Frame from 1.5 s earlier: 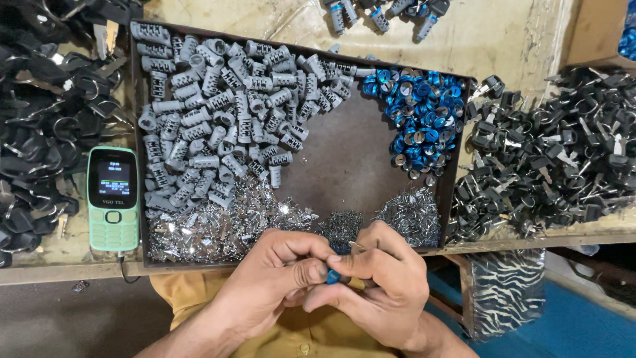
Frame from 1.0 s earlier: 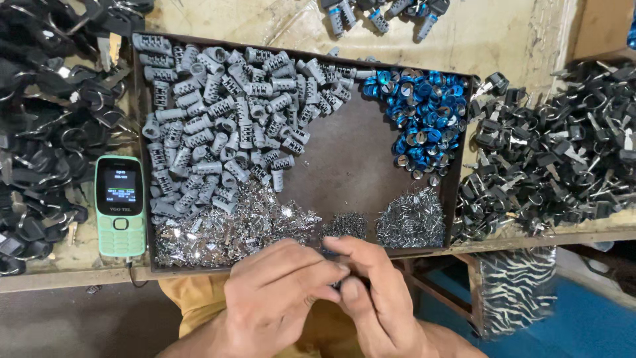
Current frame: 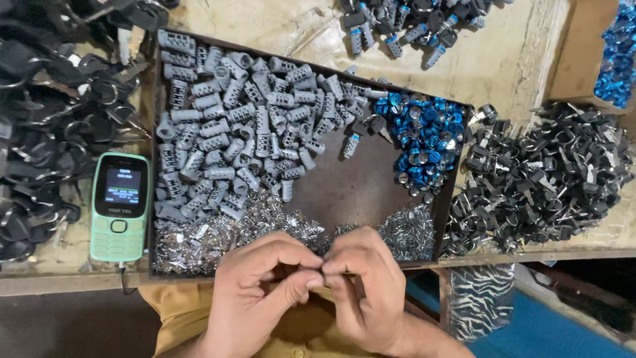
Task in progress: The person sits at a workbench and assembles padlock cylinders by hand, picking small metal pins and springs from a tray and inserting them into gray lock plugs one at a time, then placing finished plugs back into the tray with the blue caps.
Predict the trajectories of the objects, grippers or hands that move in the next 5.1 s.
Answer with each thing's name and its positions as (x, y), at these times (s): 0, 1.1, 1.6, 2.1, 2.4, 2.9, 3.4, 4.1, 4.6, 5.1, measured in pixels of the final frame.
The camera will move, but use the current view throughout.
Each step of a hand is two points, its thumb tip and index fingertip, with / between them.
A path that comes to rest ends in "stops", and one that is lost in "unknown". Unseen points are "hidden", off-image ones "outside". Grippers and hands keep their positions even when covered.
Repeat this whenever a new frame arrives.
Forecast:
left hand: (311, 273)/(310, 262) (335, 273)/(328, 276) (362, 273)/(357, 275) (365, 286)/(355, 283) (362, 284)/(358, 282) (346, 277)/(341, 277) (372, 281)/(366, 282) (387, 272)/(385, 277) (385, 278)/(382, 280) (382, 282)/(378, 284)
right hand: (326, 270)/(333, 264) (372, 219)/(377, 212) (382, 271)/(384, 266) (377, 283)/(379, 276) (378, 280)/(377, 273) (425, 248)/(429, 244) (452, 238)/(447, 246) (397, 277)/(406, 274) (394, 282)/(405, 279) (380, 281)/(395, 276)

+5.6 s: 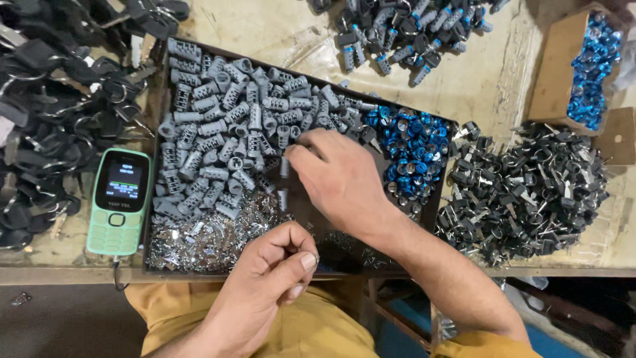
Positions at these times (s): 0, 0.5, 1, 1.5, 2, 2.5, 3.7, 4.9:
gray lock plug with blue cap: (344, 155) (344, 155) (344, 155) (344, 155) (344, 155) (344, 155) (344, 155) (321, 163)
black-headed keys on a ring: (363, 137) (363, 137) (363, 137) (363, 137) (363, 137) (363, 137) (363, 137) (356, 167)
gray slotted lock plug: hidden (335, 253) (347, 266) (345, 270) (342, 262) hidden (343, 254) (292, 236)
round blue cap: hidden hidden hidden hidden hidden hidden (353, 251) (303, 237)
left hand: (312, 259)/(307, 263) (320, 256)/(313, 259) (337, 269)/(326, 273) (337, 276)/(323, 275) (336, 277)/(343, 263) (311, 253)/(309, 247) (338, 264)/(333, 256) (300, 244)/(304, 231)
right hand: (296, 167)/(291, 151) (339, 256)/(348, 239) (346, 266)/(351, 252) (350, 265)/(358, 256) (338, 265)/(357, 260) (396, 141)/(402, 127) (351, 265)/(365, 241) (373, 160)/(372, 144)

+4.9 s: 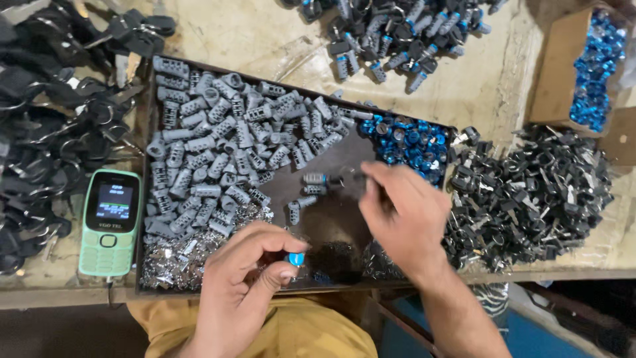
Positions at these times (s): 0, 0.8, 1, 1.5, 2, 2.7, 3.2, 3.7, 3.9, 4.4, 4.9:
gray lock plug with blue cap: (315, 179) (340, 256) (347, 277) hidden hidden hidden hidden hidden hidden hidden hidden
black-headed keys on a ring: (352, 181) (340, 296) (361, 228) hidden hidden hidden hidden hidden hidden hidden hidden
gray slotted lock plug: (285, 259) (327, 222) (338, 212) hidden hidden hidden hidden hidden hidden hidden hidden
round blue cap: (296, 260) (339, 227) (351, 218) hidden hidden hidden hidden hidden hidden hidden hidden
gray slotted lock plug: (314, 190) (314, 190) (314, 190) (297, 202) (389, 217) stops
left hand: (293, 267)/(297, 253) (321, 302)/(335, 289) (299, 303)/(284, 253) (238, 277)/(239, 269) (233, 272)/(232, 266) (242, 292)/(241, 283) (247, 294)/(241, 284) (289, 312)/(293, 306) (297, 312)/(292, 307) (290, 291)/(282, 293) (279, 286)/(272, 290)
right hand: (367, 178)/(366, 163) (337, 297)/(351, 279) (372, 234)/(371, 220) (294, 227)/(292, 207) (276, 254)/(270, 238) (293, 258)/(271, 249) (281, 263)/(272, 254) (304, 317)/(311, 300) (304, 314)/(310, 305) (347, 223)/(348, 212) (354, 228)/(355, 219)

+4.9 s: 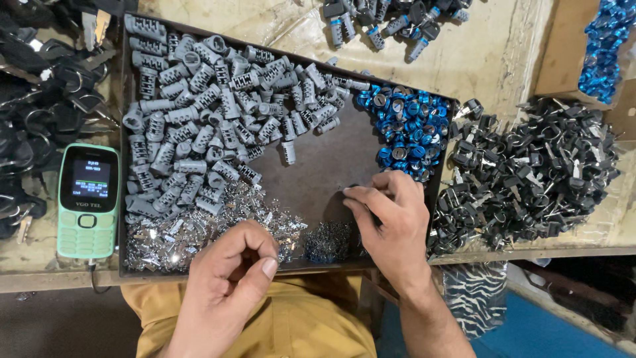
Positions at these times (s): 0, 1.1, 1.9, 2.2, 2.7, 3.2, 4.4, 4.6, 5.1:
left hand: (271, 262)/(264, 266) (298, 262)/(291, 265) (322, 274)/(313, 275) (320, 273)/(315, 270) (326, 268)/(322, 265) (317, 260)/(319, 260) (334, 255)/(336, 258) (335, 257)/(335, 259) (343, 265)/(338, 268)
right hand: (350, 202)/(352, 191) (335, 232)/(338, 228) (335, 269)/(335, 262) (337, 268)/(333, 261) (337, 264)/(339, 258) (407, 240)/(412, 220) (345, 267)/(352, 257) (347, 266)/(354, 257) (345, 275)/(356, 269)

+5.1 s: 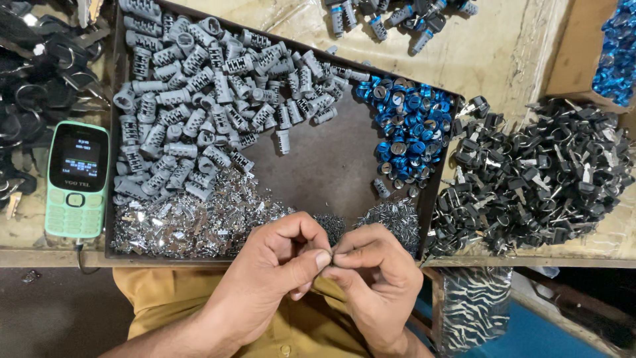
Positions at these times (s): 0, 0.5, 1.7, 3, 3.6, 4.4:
gray slotted lock plug: (381, 188) (381, 188) (328, 252) hidden hidden (298, 247)
left hand: (328, 256)/(322, 259) (323, 257)/(320, 260) (310, 254)/(299, 257) (258, 239)/(258, 230) (272, 250)/(270, 241) (289, 255)/(282, 249)
right hand: (330, 267)/(341, 261) (326, 263)/(343, 251) (327, 253)/(331, 237) (354, 103)/(361, 87) (369, 149)/(372, 127) (314, 259)/(306, 238)

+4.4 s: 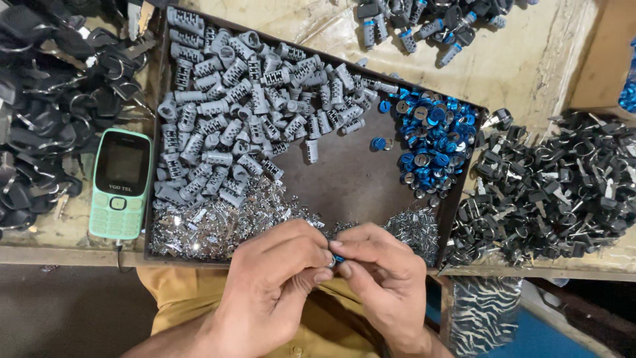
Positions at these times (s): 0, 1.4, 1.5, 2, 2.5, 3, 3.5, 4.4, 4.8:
gray slotted lock plug: (331, 259) hidden hidden hidden (320, 270) (340, 255) (330, 211) (324, 171) (324, 171)
round blue cap: (338, 259) (317, 252) (310, 250) (316, 253) (321, 259) (348, 258) (344, 213) (334, 162) (334, 162)
black-headed keys on a ring: hidden hidden hidden hidden (523, 209) (386, 266) (370, 217) (357, 151) (357, 151)
left hand: (325, 268)/(321, 263) (322, 260)/(331, 248) (317, 255)/(328, 241) (326, 261)/(334, 248) (329, 266)/(338, 258) (355, 261)/(363, 248) (328, 239)/(326, 198) (267, 252)/(260, 238) (288, 254)/(281, 235)
right hand: (344, 269)/(337, 250) (417, 232)/(433, 210) (497, 219)/(518, 194) (480, 217)/(500, 201) (541, 215)/(552, 205) (401, 272)/(408, 257) (364, 217)/(369, 204) (315, 239)/(290, 222) (320, 249)/(320, 222)

